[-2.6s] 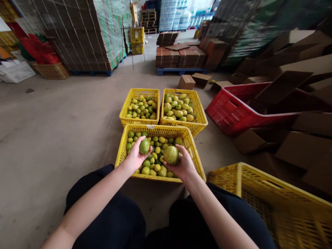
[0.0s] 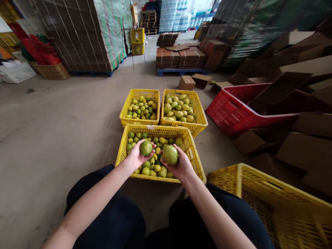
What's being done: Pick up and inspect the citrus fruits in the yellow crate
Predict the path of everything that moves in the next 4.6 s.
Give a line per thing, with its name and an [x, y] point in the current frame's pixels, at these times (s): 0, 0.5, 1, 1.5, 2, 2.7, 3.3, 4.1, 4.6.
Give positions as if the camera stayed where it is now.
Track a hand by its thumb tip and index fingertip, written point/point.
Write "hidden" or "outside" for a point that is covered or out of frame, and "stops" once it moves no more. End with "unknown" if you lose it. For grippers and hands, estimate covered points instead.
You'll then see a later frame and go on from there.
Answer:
small round green citrus: [146, 148] [145, 149] [147, 149] [148, 151] [149, 152] [143, 142] [144, 139] [149, 137] [150, 139]
large pale green citrus: [170, 155] [170, 157] [168, 157] [168, 158] [170, 160] [174, 151] [169, 144] [175, 143] [177, 145]
left hand: [146, 140]/[152, 143] [148, 139]/[149, 140] [150, 139]/[150, 139] [152, 140]/[149, 139] [153, 141]/[151, 143] [142, 136]/[149, 131] [142, 133]/[146, 131] [145, 132]/[153, 128] [146, 133]/[155, 131]
right hand: [172, 145]/[167, 148] [172, 143]/[165, 148] [168, 143]/[162, 147] [168, 145]/[162, 149] [170, 145]/[164, 150] [178, 141]/[171, 138] [174, 135]/[170, 133] [181, 137]/[175, 131] [181, 138]/[176, 133]

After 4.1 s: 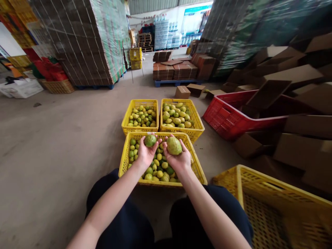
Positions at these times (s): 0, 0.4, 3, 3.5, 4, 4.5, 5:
large bumpy yellow-green citrus: hidden hidden hidden hidden hidden [168, 144] [161, 149]
left hand: [146, 137]/[153, 133] [147, 138]/[155, 135] [136, 165]/[134, 163] [140, 168]/[139, 165] [141, 168]/[139, 165] [140, 169]/[138, 164] [132, 174]/[131, 171]

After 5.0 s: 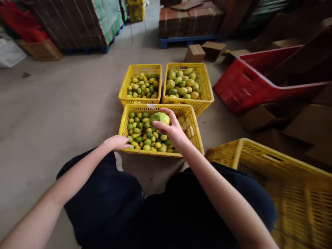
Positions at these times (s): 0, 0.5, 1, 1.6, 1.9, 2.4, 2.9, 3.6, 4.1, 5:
large bumpy yellow-green citrus: [160, 121] [205, 105] [205, 102] [183, 112] [174, 114] [162, 114] [167, 115] [164, 121] [167, 119] [167, 128]
small dark green citrus: hidden hidden [155, 131] [145, 112] [146, 117] [145, 117] [150, 118] [148, 122] [140, 120] [135, 128]
left hand: [131, 146]/[130, 144] [150, 142]/[152, 138] [157, 131]/[156, 127] [143, 116]/[145, 107] [148, 124]/[146, 109] [148, 125]/[144, 111] [151, 126]/[149, 111] [143, 114]/[150, 117] [136, 114]/[148, 115] [140, 115]/[138, 123]
right hand: [155, 123]/[160, 111] [204, 100]/[195, 102] [201, 99]/[195, 101] [182, 108]/[182, 106] [168, 116]/[172, 106] [157, 120]/[163, 106] [161, 121]/[167, 107] [165, 110]/[157, 121] [168, 108]/[160, 119] [163, 116]/[161, 120]

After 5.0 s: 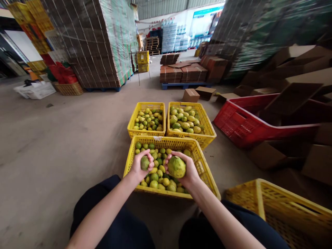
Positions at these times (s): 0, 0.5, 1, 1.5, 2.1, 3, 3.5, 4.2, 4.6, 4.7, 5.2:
large bumpy yellow-green citrus: [176, 167] [175, 167] [169, 166] [168, 157] [170, 158] [174, 154] [173, 154] [175, 151] [174, 151] stops
small dark green citrus: [145, 163] [146, 164] [145, 160] [147, 155] [154, 155] [161, 155] [159, 153] [160, 153] [158, 151] stops
left hand: [150, 150]/[148, 158] [151, 152]/[150, 160] [145, 153]/[148, 152] [144, 151]/[152, 151] [151, 150]/[157, 153] [164, 160]/[160, 148] [162, 158]/[158, 146] [163, 160]/[160, 148] [161, 159]/[156, 144] [160, 156]/[154, 143] [153, 149]/[154, 144]
right hand: [171, 153]/[170, 157] [171, 153]/[169, 158] [166, 155]/[163, 156] [170, 150]/[166, 150] [171, 151]/[166, 151] [169, 151]/[172, 148] [167, 155]/[171, 149] [168, 157]/[170, 141] [169, 156]/[172, 142] [171, 153]/[175, 143] [174, 145]/[171, 144]

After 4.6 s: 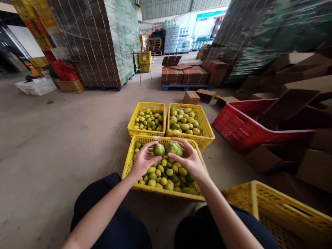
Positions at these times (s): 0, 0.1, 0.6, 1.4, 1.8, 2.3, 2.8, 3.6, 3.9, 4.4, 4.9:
large bumpy yellow-green citrus: [174, 150] [173, 151] [171, 150] [168, 151] [168, 149] [165, 149] [168, 150] stops
left hand: [161, 157]/[157, 143] [160, 155]/[155, 142] [154, 148]/[154, 143] [152, 148]/[153, 146] [150, 146]/[151, 144] [153, 149]/[154, 146] [152, 147]/[152, 146] stops
right hand: [169, 155]/[172, 141] [170, 152]/[175, 143] [174, 144]/[171, 144] [169, 150]/[168, 147] [172, 148]/[170, 146] [168, 149]/[168, 147] [168, 151]/[166, 147] [170, 151]/[168, 147] [173, 150]/[170, 147] stops

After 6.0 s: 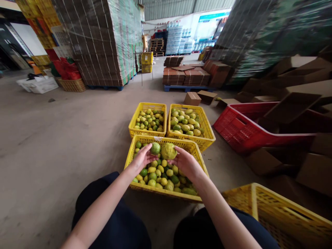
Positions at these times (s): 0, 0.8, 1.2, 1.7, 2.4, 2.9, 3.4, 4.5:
left hand: [152, 144]/[155, 147] [152, 144]/[156, 148] [154, 145]/[156, 146] [160, 155]/[158, 143] [160, 155]/[157, 145] [159, 156]/[159, 146] [158, 151]/[156, 141] [155, 147]/[157, 142]
right hand: [172, 147]/[168, 148] [172, 151]/[169, 152] [170, 150]/[169, 148] [168, 154]/[171, 141] [170, 154]/[169, 141] [172, 155]/[167, 144] [174, 153]/[176, 143] [171, 152]/[169, 145]

